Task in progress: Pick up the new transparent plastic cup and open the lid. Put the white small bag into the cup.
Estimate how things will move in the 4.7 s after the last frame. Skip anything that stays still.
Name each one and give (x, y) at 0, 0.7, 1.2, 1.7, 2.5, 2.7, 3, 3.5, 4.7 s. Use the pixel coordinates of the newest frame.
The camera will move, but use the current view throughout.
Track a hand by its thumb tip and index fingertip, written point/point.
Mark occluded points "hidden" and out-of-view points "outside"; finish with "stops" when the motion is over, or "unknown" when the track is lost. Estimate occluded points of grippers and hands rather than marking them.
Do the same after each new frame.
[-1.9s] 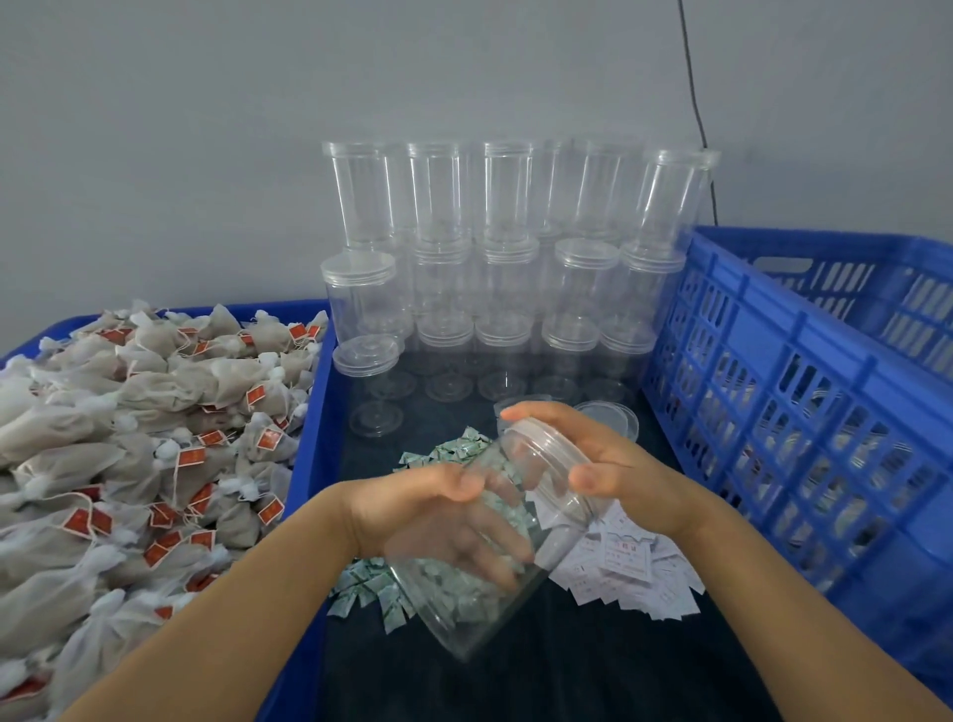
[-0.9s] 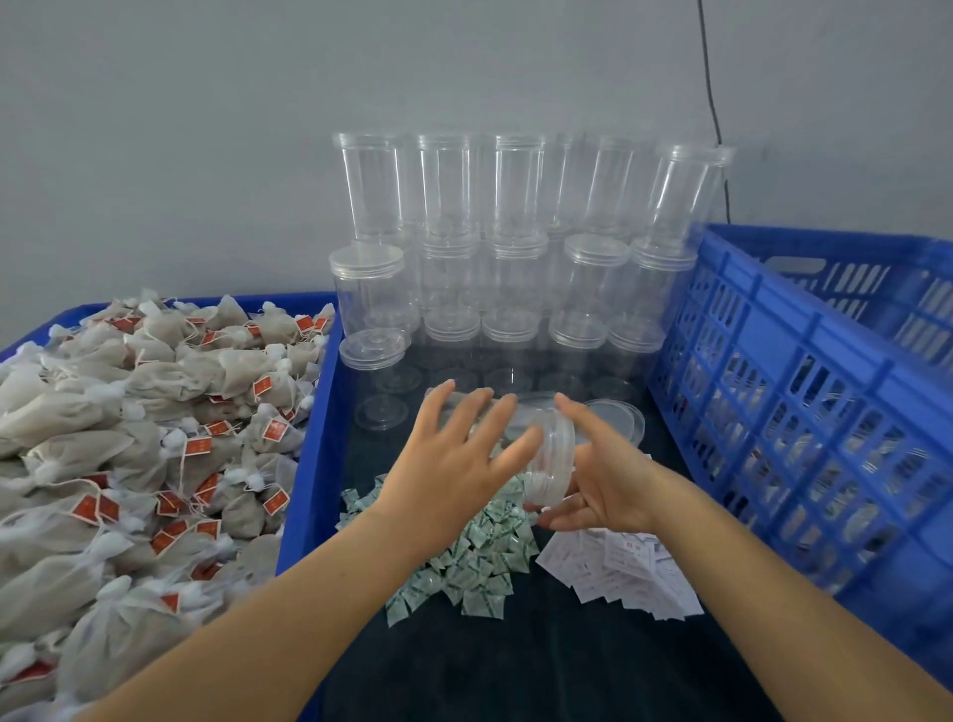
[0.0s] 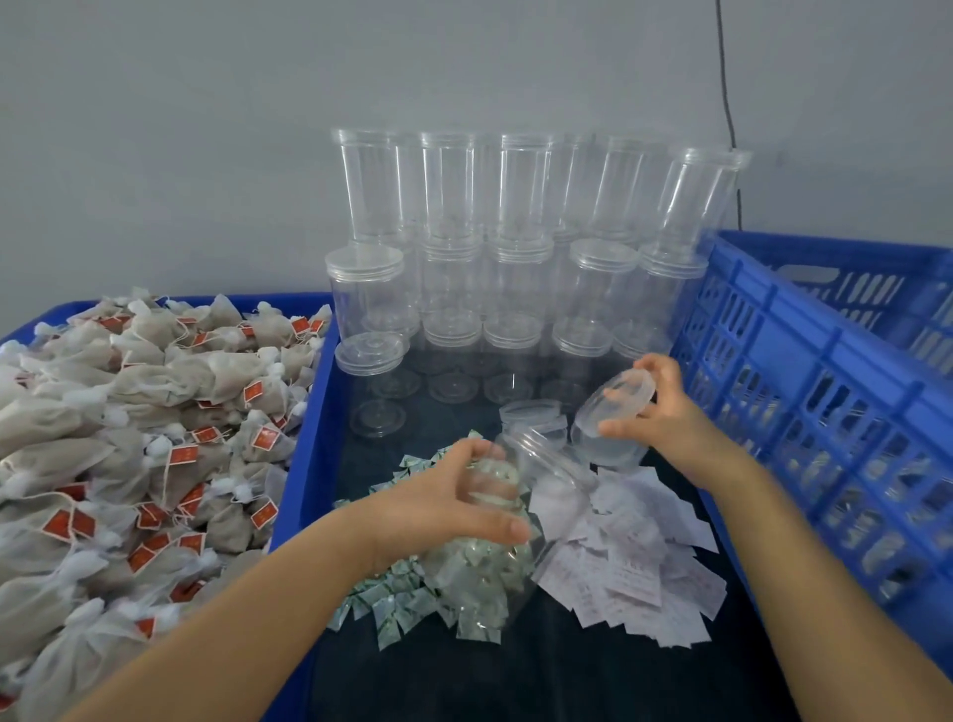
transparent plastic cup: (509, 518) (494, 442) (488, 439) (456, 478) (363, 677) (364, 672) (366, 672) (366, 669) (367, 677)
clear round plastic lid: (615, 405) (602, 424) (602, 431) (601, 441) stops
small white bag with orange tag: hidden hidden hidden hidden hidden hidden (187, 622) (184, 583) (359, 643)
left hand: (535, 543)/(515, 456) (527, 499)/(462, 395) (521, 498)/(454, 389) (452, 555)/(417, 438) (189, 650)/(212, 595) (192, 658)/(208, 595) (205, 630)/(203, 598) (212, 558)/(201, 536) (385, 608)/(379, 593)
right hand: (588, 431)/(618, 370) (576, 442)/(628, 396) (562, 397)/(586, 350) (427, 556)/(457, 431) outside/(365, 573) outside/(363, 575) outside/(363, 576) outside/(364, 576) outside/(364, 564)

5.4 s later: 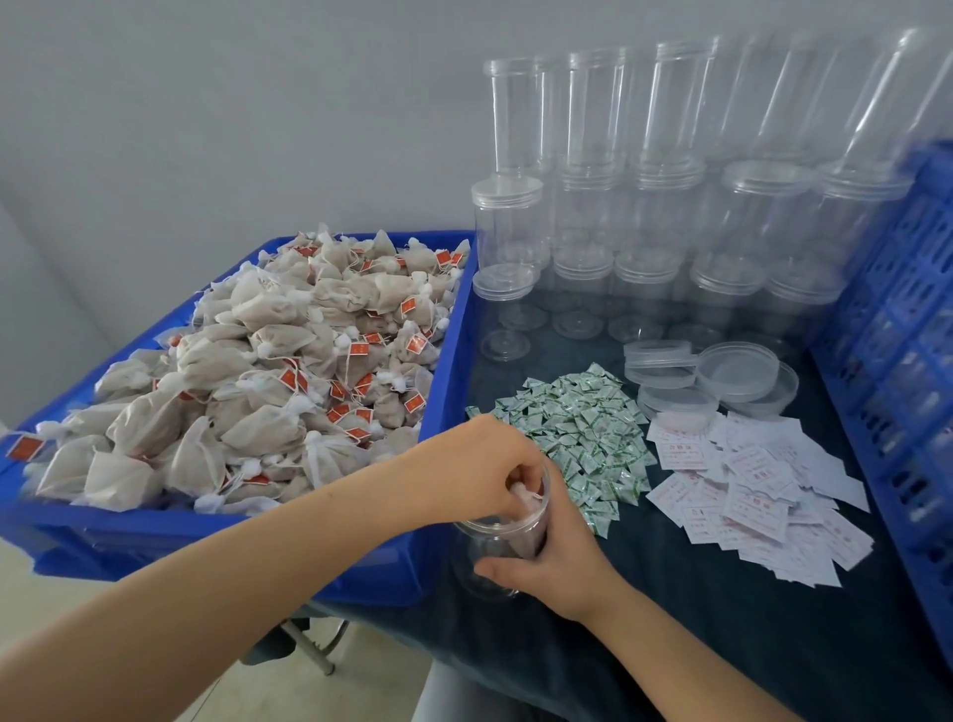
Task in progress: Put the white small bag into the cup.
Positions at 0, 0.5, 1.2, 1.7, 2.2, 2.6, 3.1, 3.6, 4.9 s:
transparent plastic cup: (500, 536) (499, 538) (495, 519) (496, 518) (498, 516) (498, 518) (498, 517) (499, 521) (502, 528)
small white bag with orange tag: (521, 506) (515, 544) (518, 529) stops
small white bag with orange tag: hidden hidden (335, 462) (338, 460) (346, 462) (352, 448) (395, 374) (509, 460) hidden
left hand: (522, 493)/(534, 493) (512, 523)/(529, 536) (404, 398)/(431, 381) (344, 486)/(368, 432) (342, 461)/(354, 445) (365, 466)/(352, 442) (400, 379)/(391, 364) (496, 436)/(512, 433) unknown

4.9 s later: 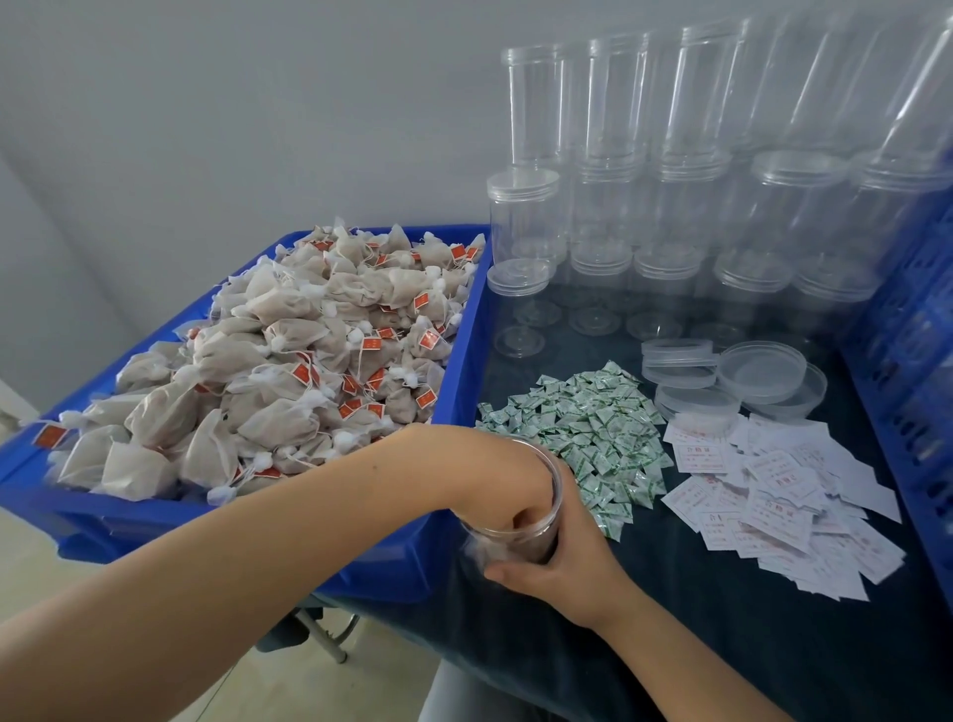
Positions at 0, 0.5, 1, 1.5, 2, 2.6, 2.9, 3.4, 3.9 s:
small white bag with orange tag: hidden hidden hidden (400, 464) (403, 467) (396, 462) (395, 413) (493, 389) (524, 475)

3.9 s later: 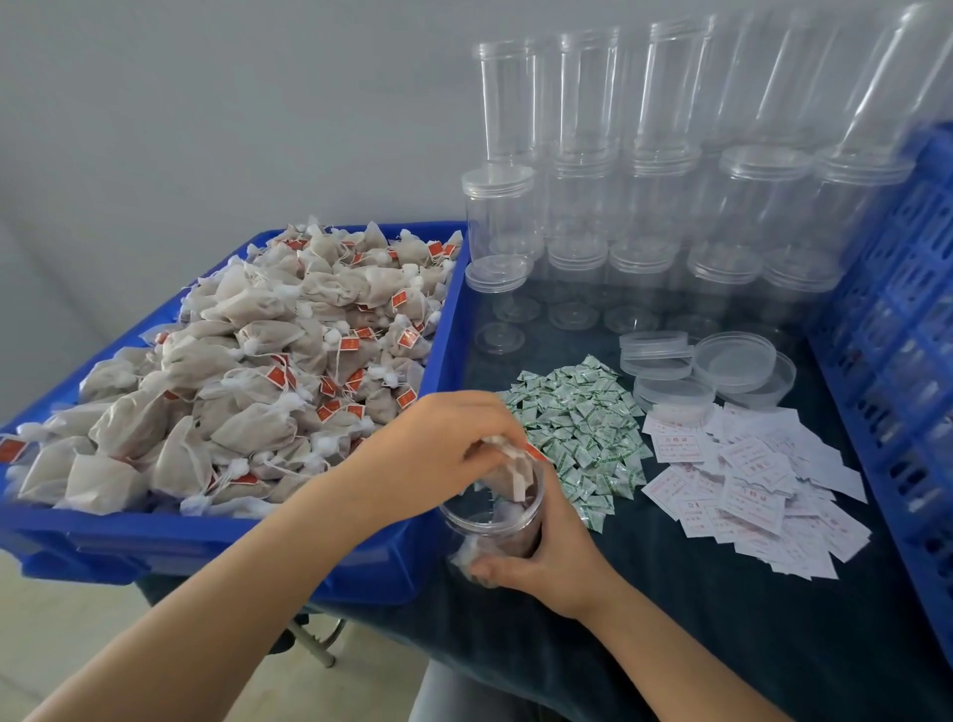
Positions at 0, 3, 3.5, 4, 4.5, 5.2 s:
small white bag with orange tag: (506, 472) (505, 538) (485, 512) stops
left hand: (502, 445)/(524, 444) (521, 476)/(519, 478) (435, 346)/(462, 348) (392, 377)/(381, 316) (403, 400)/(403, 361) (382, 400)/(378, 393)

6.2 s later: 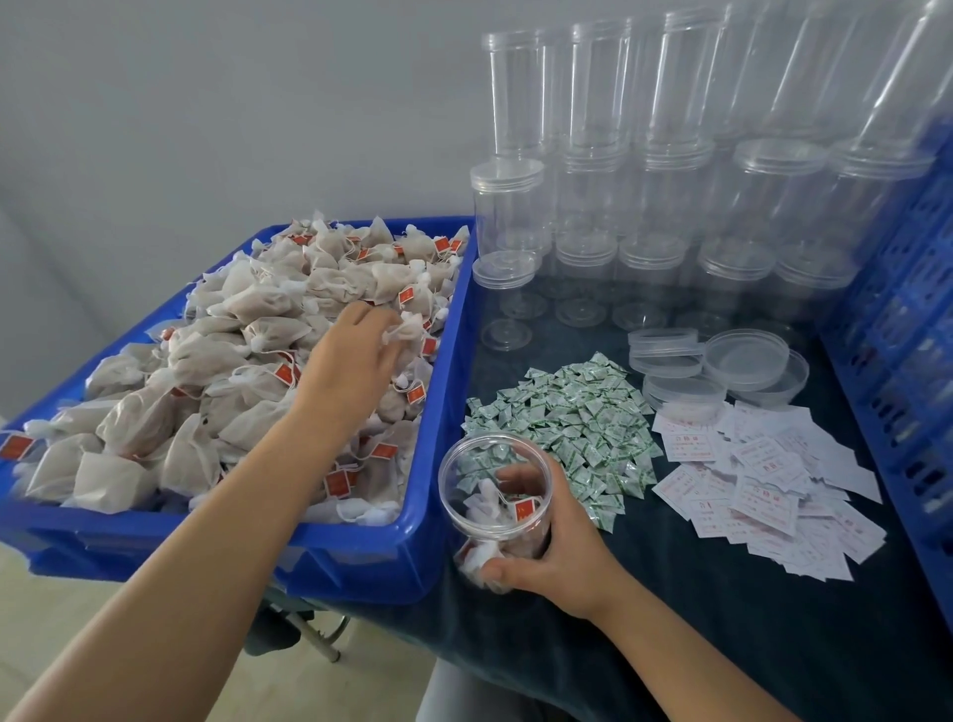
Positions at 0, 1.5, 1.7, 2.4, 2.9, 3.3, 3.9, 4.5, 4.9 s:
small white bag with orange tag: (399, 342) (519, 467) (519, 479) (519, 512) (511, 530) (514, 533) (515, 516) stops
left hand: (395, 334)/(395, 311) (495, 457)/(525, 446) (494, 468)/(514, 464) (523, 496)/(520, 502) (517, 531)/(524, 535) (522, 509)/(527, 525) (463, 355)/(484, 341) (429, 363)/(413, 301) (433, 406)/(430, 354)

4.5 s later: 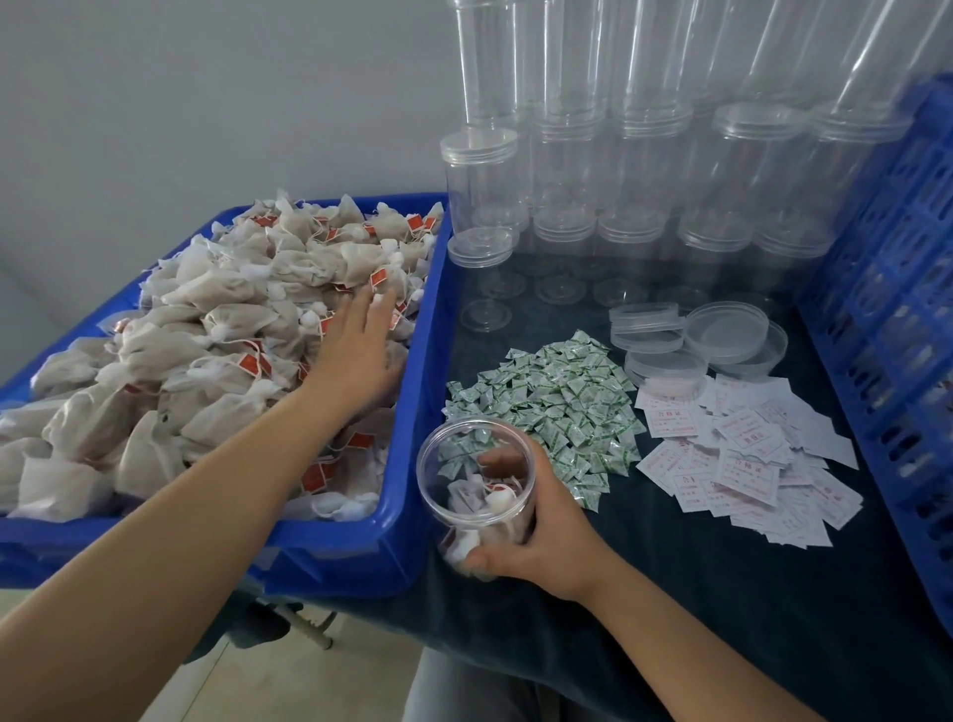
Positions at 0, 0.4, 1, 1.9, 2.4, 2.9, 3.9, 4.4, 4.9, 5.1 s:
small white bag with orange tag: hidden hidden hidden (366, 340) (368, 337) (385, 293) (512, 429) (508, 447) (505, 471) (502, 478)
left hand: (405, 347)/(385, 283) (412, 391)/(406, 337) (394, 374)/(389, 368) (365, 354)/(366, 347) (350, 336)/(349, 326) (364, 276)/(359, 290) (511, 409)/(509, 399) (506, 433)/(511, 423) (501, 465)/(520, 456) (504, 470)/(522, 463)
right hand: (453, 561)/(478, 428) (453, 559)/(478, 429) (452, 561)/(479, 428) (451, 560)/(477, 431) (452, 561)/(479, 428) (452, 558)/(479, 427) (453, 546)/(473, 426) stops

